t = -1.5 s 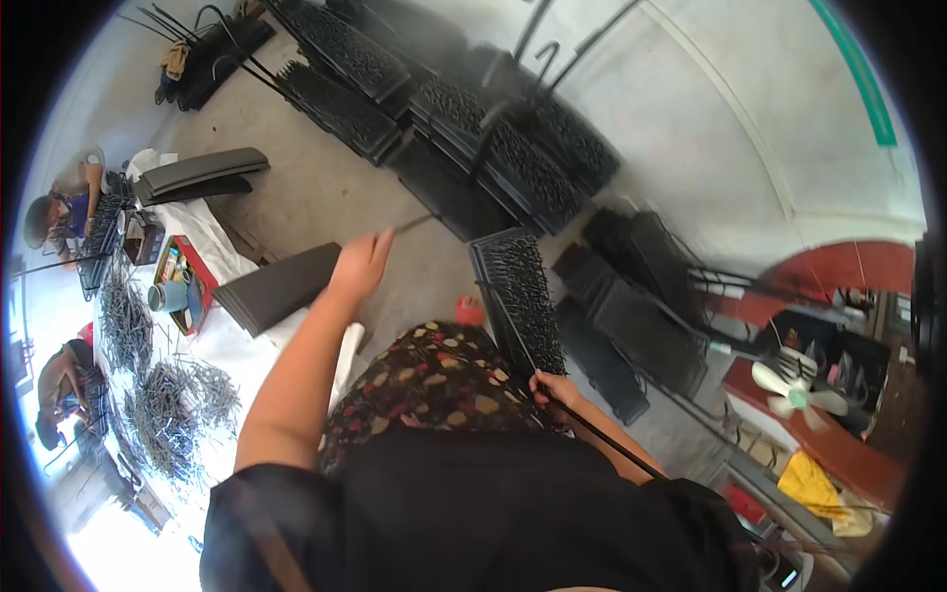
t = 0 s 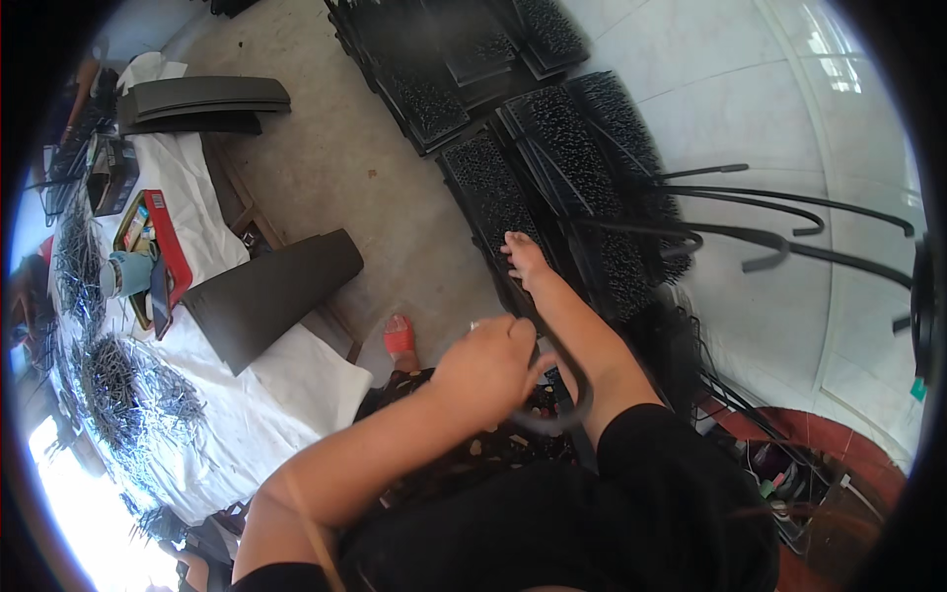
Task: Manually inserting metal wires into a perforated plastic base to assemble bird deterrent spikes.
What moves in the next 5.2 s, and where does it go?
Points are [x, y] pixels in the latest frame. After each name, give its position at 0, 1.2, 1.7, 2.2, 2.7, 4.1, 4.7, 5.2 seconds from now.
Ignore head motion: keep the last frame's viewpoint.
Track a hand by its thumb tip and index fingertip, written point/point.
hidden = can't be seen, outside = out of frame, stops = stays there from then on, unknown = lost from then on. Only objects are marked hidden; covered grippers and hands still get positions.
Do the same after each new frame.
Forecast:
black mesh rack filled with wire spikes: [496, 204] [508, 296] stops
black mesh rack with long hook: [583, 431] [583, 431] [588, 467] outside hidden [200, 476] [201, 496] [214, 501]
wooden stool with white cloth: [341, 483] [341, 483] [341, 483] [341, 483] [341, 483] [381, 493] [377, 487] [384, 482]
left hand: [542, 367]/[517, 347] [311, 570]/[279, 563] outside outside [293, 590]/[270, 585] [217, 504]/[211, 488] [216, 515]/[210, 500] [228, 520]/[224, 505]
right hand: [506, 234]/[505, 236] [699, 526]/[702, 526] [671, 591]/outside unknown

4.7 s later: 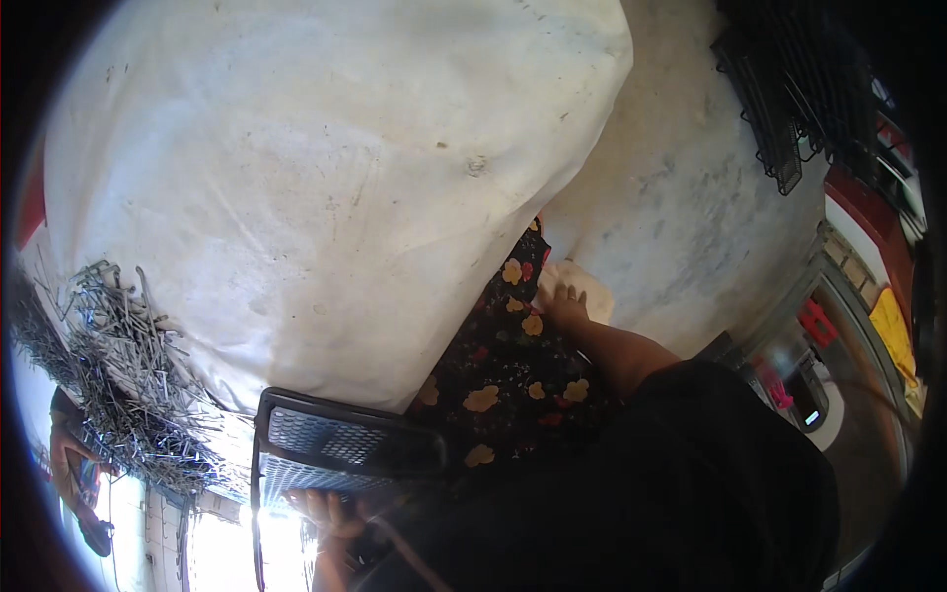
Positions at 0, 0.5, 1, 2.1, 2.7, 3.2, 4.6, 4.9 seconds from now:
black mesh rack with long hook: [337, 459] [334, 458] [331, 437] [300, 390] [315, 421] [315, 455] [322, 518] [322, 518]
left hand: [363, 499]/[336, 488] [385, 499]/[362, 484] [375, 478]/[350, 466] [314, 511]/[307, 508] [319, 512]/[318, 511] [312, 526]/[314, 527] [321, 546]/[322, 549] [333, 572]/[331, 571]
right hand: [546, 309]/[543, 289] [535, 280]/[536, 268] [605, 234]/[619, 219] unknown

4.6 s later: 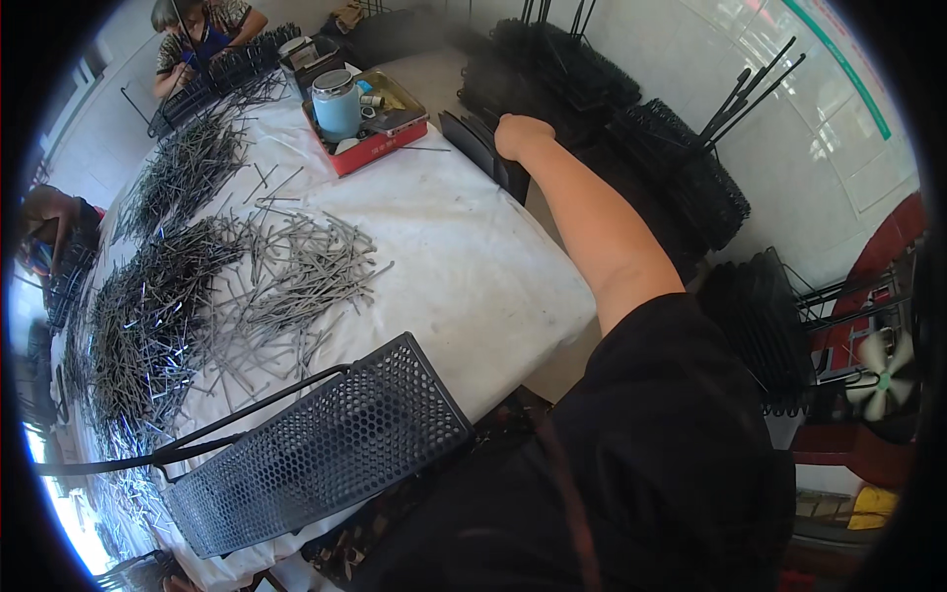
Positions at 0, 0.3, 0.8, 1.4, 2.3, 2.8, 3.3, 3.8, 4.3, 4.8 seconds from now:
black mesh rack with long hook: [323, 456] [323, 456] [323, 456] [323, 456] [323, 456] [323, 456] [311, 453] [304, 451] [325, 477] [320, 495]
gray perforated plastic strip: [496, 154] [510, 152] [673, 258] [500, 438] [586, 352] [583, 356] [562, 354] [558, 353] [555, 383] [510, 415]
left hand: [168, 574]/[163, 578] outside [269, 498]/[261, 497] [353, 484]/[442, 387] outside outside unknown
right hand: [510, 140]/[509, 133] [534, 143]/[533, 148] [701, 212]/[710, 187] [661, 382]/[589, 358] [608, 375]/[591, 379] [632, 352]/[632, 365] [594, 320]/[625, 324] [576, 315]/[606, 311] [571, 341]/[600, 329] [540, 327]/[539, 299]

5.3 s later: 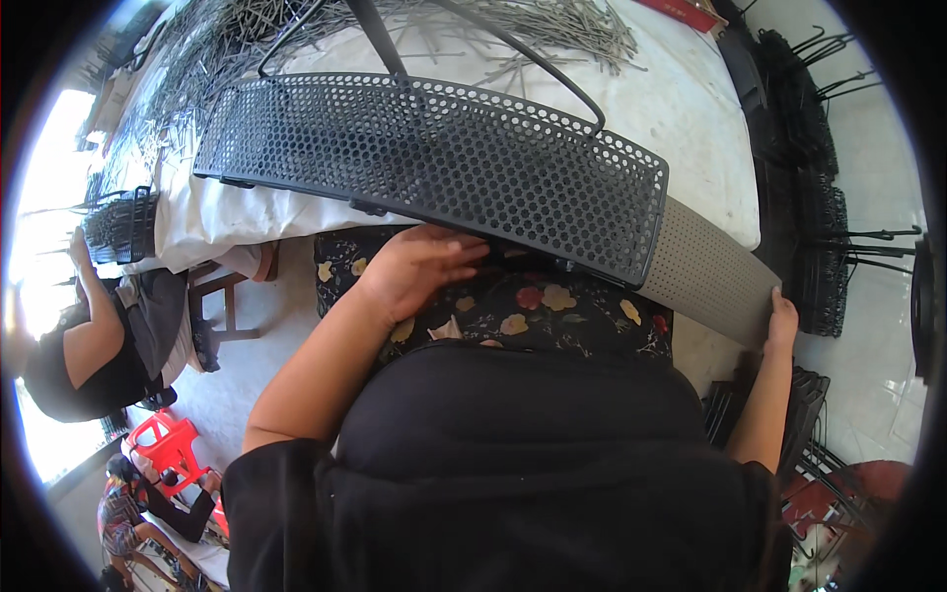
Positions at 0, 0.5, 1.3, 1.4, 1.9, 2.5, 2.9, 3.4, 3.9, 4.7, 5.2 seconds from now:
black mesh rack with long hook: [429, 163] [424, 163] [422, 144] [419, 143] [417, 139] [416, 161] [584, 153] [586, 159] [532, 159] [571, 152] [547, 153]
gray perforated plastic strip: [607, 222] [575, 199] [486, 179] [478, 175] [441, 152] [420, 171] [583, 163] [590, 170] [528, 172] [571, 166] [542, 164]
left hand: [452, 245]/[469, 224] [404, 247]/[410, 209] [319, 193]/[328, 192] [313, 199]/[320, 195] [280, 214]/[289, 204] [200, 148]/[196, 146] [260, 136]/[259, 175] [289, 122]/[288, 155] [278, 139]/[282, 171] [274, 141]/[283, 167] [307, 138]/[325, 143]
right hand: [775, 287]/[769, 296] [757, 253]/[754, 261] [686, 206]/[675, 209] [685, 205]/[675, 209] [647, 185]/[634, 182] [617, 175]/[601, 193] [765, 160]/[752, 181] [765, 166]/[762, 184] [676, 250]/[664, 239] [697, 233]/[694, 231] [721, 243]/[718, 239]

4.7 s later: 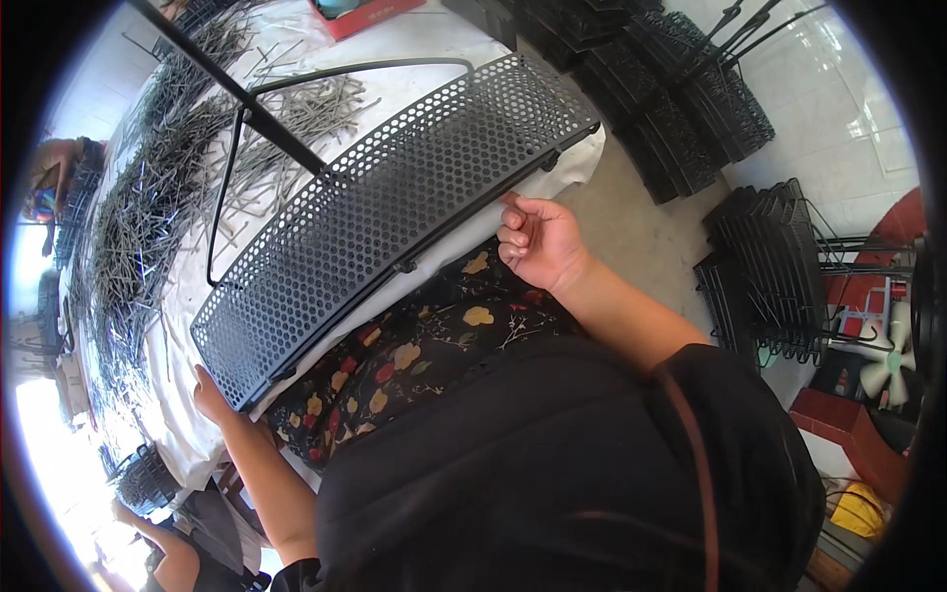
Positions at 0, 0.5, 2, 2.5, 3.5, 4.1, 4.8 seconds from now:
black mesh rack with long hook: [382, 219] [385, 219] [389, 215] [413, 200] [407, 212] [385, 223] [395, 225]
gray perforated plastic strip: [388, 232] [389, 231] [392, 222] [417, 207] [411, 217] [387, 229] [396, 228]
left hand: [199, 361]/[219, 372] [213, 349]/[229, 341] [214, 338]/[238, 358] [226, 330]/[252, 336] [235, 328]/[256, 330] [233, 334]/[251, 363] [248, 249]/[250, 154]
right hand: [521, 200]/[519, 200] [560, 183]/[555, 181] [573, 65]/[580, 82] [590, 57]/[590, 76] [594, 61]/[583, 82] [582, 72]/[594, 90] [483, 105]/[491, 89]

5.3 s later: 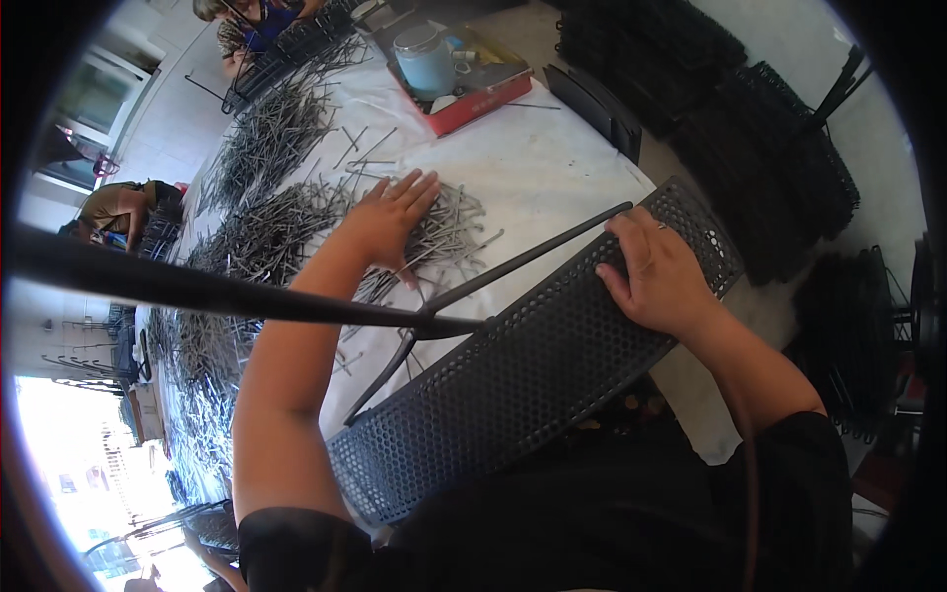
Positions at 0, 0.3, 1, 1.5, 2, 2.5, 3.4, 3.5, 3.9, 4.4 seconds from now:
black mesh rack with long hook: [533, 370] [535, 368] [517, 373] [523, 359] [518, 370] [520, 373] [517, 389] [518, 387] [525, 380] [522, 376]
gray perforated plastic strip: [533, 373] [535, 371] [518, 374] [523, 359] [518, 370] [520, 373] [517, 389] [518, 387] [525, 380] [522, 376]
handful of metal wires: [426, 222] [430, 223] [405, 266] [268, 284] [252, 308] [308, 311] stops
left hand: [404, 271]/[434, 183] [410, 257]/[421, 205] [402, 274]/[397, 265] [288, 267]/[290, 268] [268, 286]/[268, 288] [314, 307]/[304, 287] [447, 345]/[474, 313] [441, 348]/[468, 316] [486, 245]/[486, 203] [369, 310]/[383, 290]
right hand: [609, 268]/[615, 227] [607, 268]/[613, 241] [622, 243]/[625, 211] [629, 231]/[627, 215] [625, 231]/[625, 215] [631, 232]/[630, 216] [626, 237]/[627, 212] [627, 238]/[629, 212] [629, 239]/[629, 215] [625, 237]/[622, 220]

